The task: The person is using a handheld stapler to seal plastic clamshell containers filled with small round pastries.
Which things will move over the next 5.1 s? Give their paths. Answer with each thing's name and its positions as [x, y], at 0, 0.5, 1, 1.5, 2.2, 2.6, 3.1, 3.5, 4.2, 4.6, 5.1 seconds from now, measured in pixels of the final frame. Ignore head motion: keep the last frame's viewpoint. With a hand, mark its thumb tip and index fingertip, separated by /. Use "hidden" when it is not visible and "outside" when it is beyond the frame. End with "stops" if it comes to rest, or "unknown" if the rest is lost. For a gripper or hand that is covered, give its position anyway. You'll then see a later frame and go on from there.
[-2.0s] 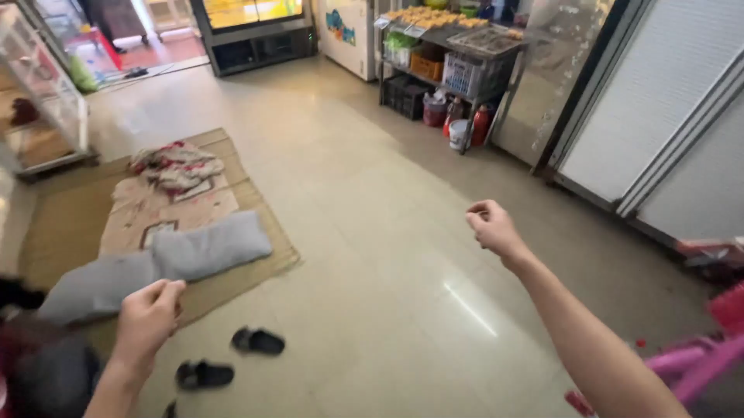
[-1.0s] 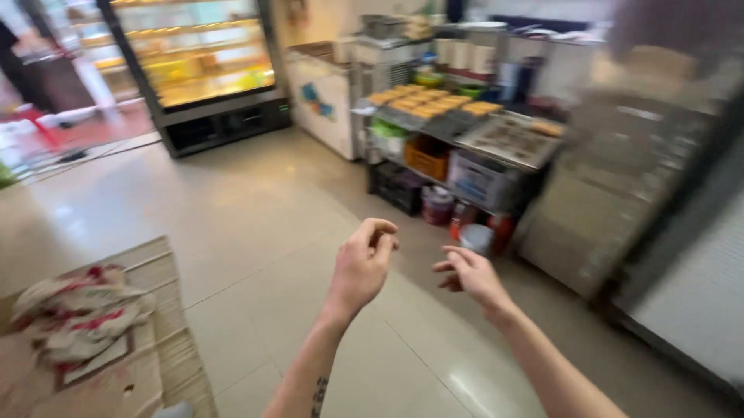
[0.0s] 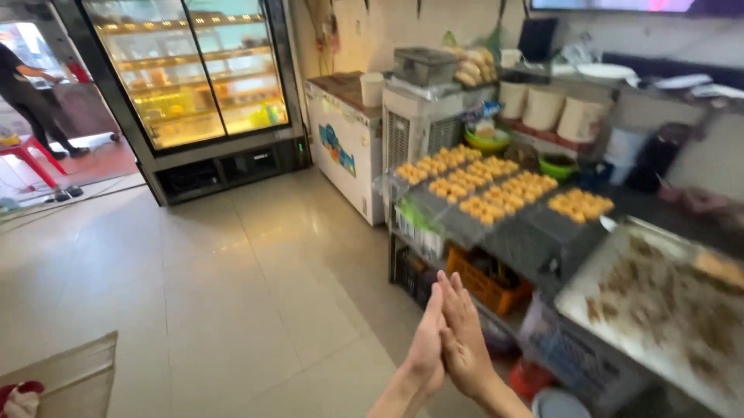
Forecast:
black handheld stapler: [550, 266] [550, 266] [550, 266] [573, 251] [600, 244] [588, 249] [552, 261] [529, 270] [523, 264] stops
clear clamshell of pastries: [573, 211] [573, 211] [573, 211] [573, 202] [564, 196] [539, 211] [533, 222] [533, 229] [533, 238] stops
left hand: [437, 288]/[456, 278] [485, 195]/[494, 197] [539, 208]/[543, 212] [550, 232]/[558, 235] [547, 226]/[556, 225] [504, 201]/[525, 184] [538, 227]/[545, 222] [532, 232]/[548, 234] [529, 242]/[545, 244] stops
right hand: [443, 327]/[438, 284] [505, 260]/[515, 259] [537, 260]/[567, 263] [577, 252]/[570, 251] [602, 238]/[590, 242] [586, 242]/[577, 247] [568, 259]/[541, 260] [542, 267]/[520, 275] [530, 260]/[513, 274] stops

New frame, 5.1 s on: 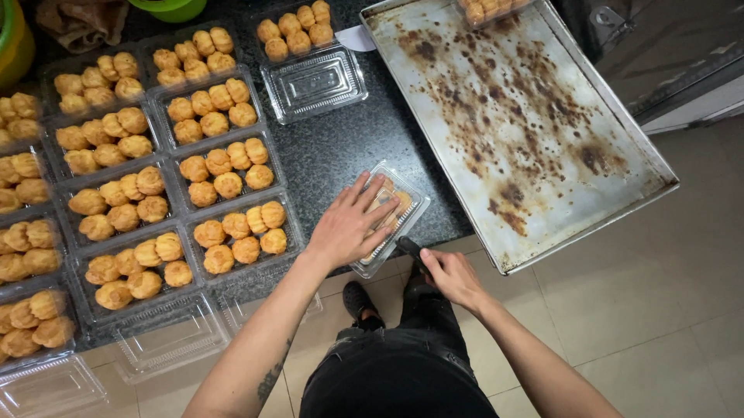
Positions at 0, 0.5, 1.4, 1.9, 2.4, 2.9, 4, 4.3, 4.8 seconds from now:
black handheld stapler: [415, 255] [409, 252] [429, 270] [416, 262] [414, 260] [411, 258] [453, 272] [444, 268] [440, 268]
clear clamshell of pastries: [385, 217] [383, 216] [378, 203] [377, 201] [378, 199] [377, 199] [369, 231] [366, 231] [363, 234]
left hand: [391, 231]/[400, 201] [390, 230]/[399, 202] [393, 253]/[384, 257] [391, 252]/[394, 257] [391, 252]/[394, 258] [390, 251]/[392, 258] [413, 243]/[423, 221] [426, 217]/[421, 223] [425, 234]/[420, 232]
right hand: [424, 249]/[428, 282] [417, 249]/[426, 280] [434, 260]/[436, 299] [425, 258]/[428, 291] [422, 257]/[426, 291] [421, 256]/[424, 289] [462, 261]/[450, 299] [453, 260]/[449, 297] [449, 260]/[451, 295]

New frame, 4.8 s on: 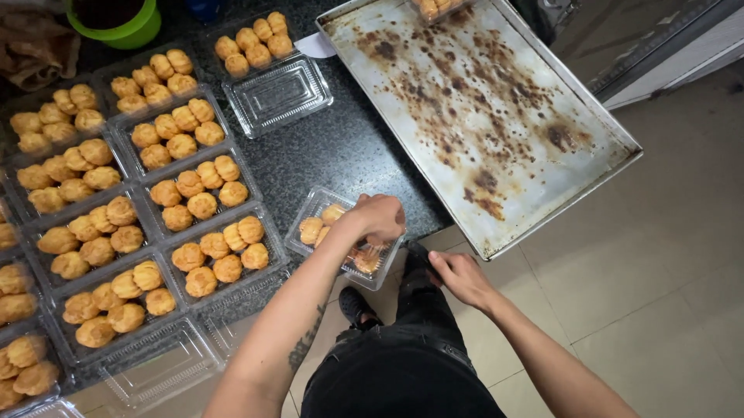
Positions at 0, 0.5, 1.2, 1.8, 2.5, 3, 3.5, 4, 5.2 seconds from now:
black handheld stapler: [422, 260] [416, 254] [419, 259] [393, 208] [392, 178] [388, 133] [386, 158] [353, 75] outside
clear clamshell of pastries: [344, 237] [343, 238] [343, 229] [338, 232] [336, 182] [332, 189] [329, 195] [338, 142] outside
left hand: [405, 229]/[401, 228] [401, 230]/[401, 231] [398, 202]/[391, 199] [334, 257]/[340, 268] [311, 219]/[296, 213] unknown
right hand: [429, 251]/[436, 286] [421, 248]/[430, 278] [424, 244]/[417, 278] [404, 188]/[378, 218] [407, 155]/[379, 188] [403, 111]/[364, 128] [387, 136]/[387, 178] [359, 49]/[361, 71] outside

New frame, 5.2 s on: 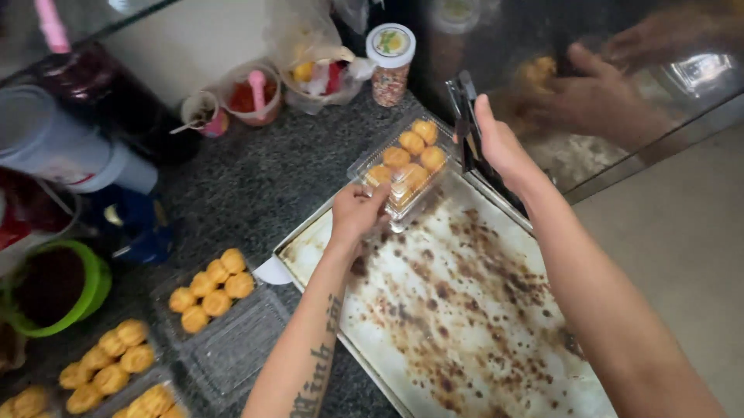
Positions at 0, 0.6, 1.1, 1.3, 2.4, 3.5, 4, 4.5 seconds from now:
black handheld stapler: [468, 125] [480, 151] [450, 322] [434, 372] outside outside outside outside
clear clamshell of pastries: [212, 290] [212, 290] [216, 296] [235, 329] outside outside stops
left hand: [389, 187]/[376, 196] [366, 213]/[361, 229] [294, 392]/[283, 365] outside/[306, 391] outside outside stops
right hand: [474, 92]/[449, 139] [496, 138]/[492, 145] [467, 299]/[430, 325] [452, 346]/[415, 379] outside outside outside outside

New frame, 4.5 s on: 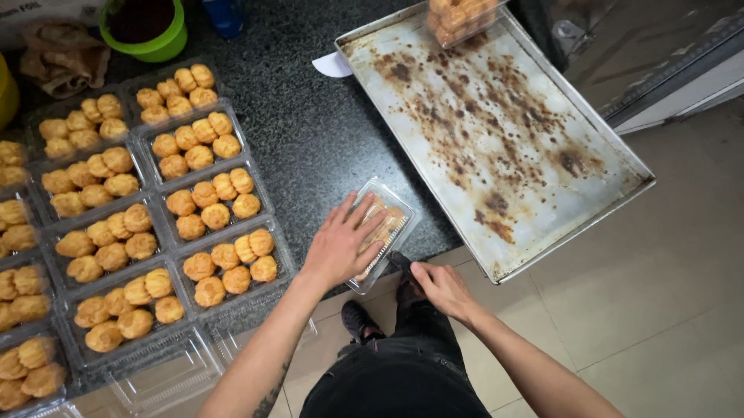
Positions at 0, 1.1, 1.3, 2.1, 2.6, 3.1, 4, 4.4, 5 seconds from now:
black handheld stapler: [406, 268] [417, 282] [414, 279] [403, 275] [452, 284] [446, 283] [422, 273] stops
clear clamshell of pastries: [375, 232] [374, 216] [371, 215] [370, 212] [363, 228] [352, 245] [347, 248] [347, 248] [355, 242]
left hand: [383, 246]/[387, 214] [386, 265]/[387, 270] [384, 267]/[390, 271] [383, 265]/[388, 272] [301, 230]/[303, 238] [399, 231]/[397, 223] [405, 244]/[402, 248] [407, 244]/[405, 247] [329, 210]/[295, 188]
right hand: [415, 261]/[420, 292] [426, 273]/[425, 309] [422, 272]/[423, 307] [414, 268]/[417, 305] [455, 269]/[444, 308] [453, 268]/[441, 309] [427, 267]/[430, 295] [423, 266]/[430, 293] [429, 252]/[402, 277]

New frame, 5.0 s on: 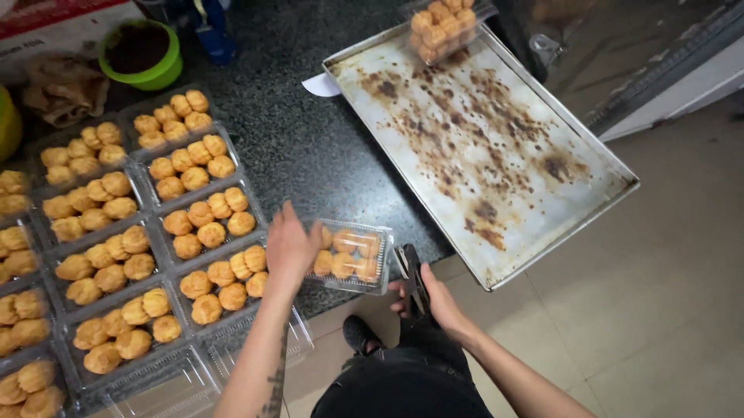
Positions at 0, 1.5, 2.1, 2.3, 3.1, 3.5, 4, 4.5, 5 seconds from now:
black handheld stapler: [414, 283] [554, 156] [624, 173] [637, 192] [560, 199] [440, 193] [363, 196] [297, 198] [299, 224]
clear clamshell of pastries: [346, 255] [477, 75] [473, 68] stops
clear clamshell of pastries: [226, 283] [226, 283] [226, 283] [226, 283] [226, 283] [226, 283] [226, 283] [233, 273] [247, 265]
left hand: [320, 225]/[286, 205] [455, 79]/[431, 83] [431, 70]/[405, 73] [405, 188]/[372, 175] [414, 185]/[399, 183] [347, 277]/[323, 259] unknown
right hand: [420, 263]/[395, 289] [580, 143]/[533, 156] [652, 165]/[598, 169] [665, 186]/[616, 184] [592, 182]/[538, 194] [457, 169]/[421, 201] unknown

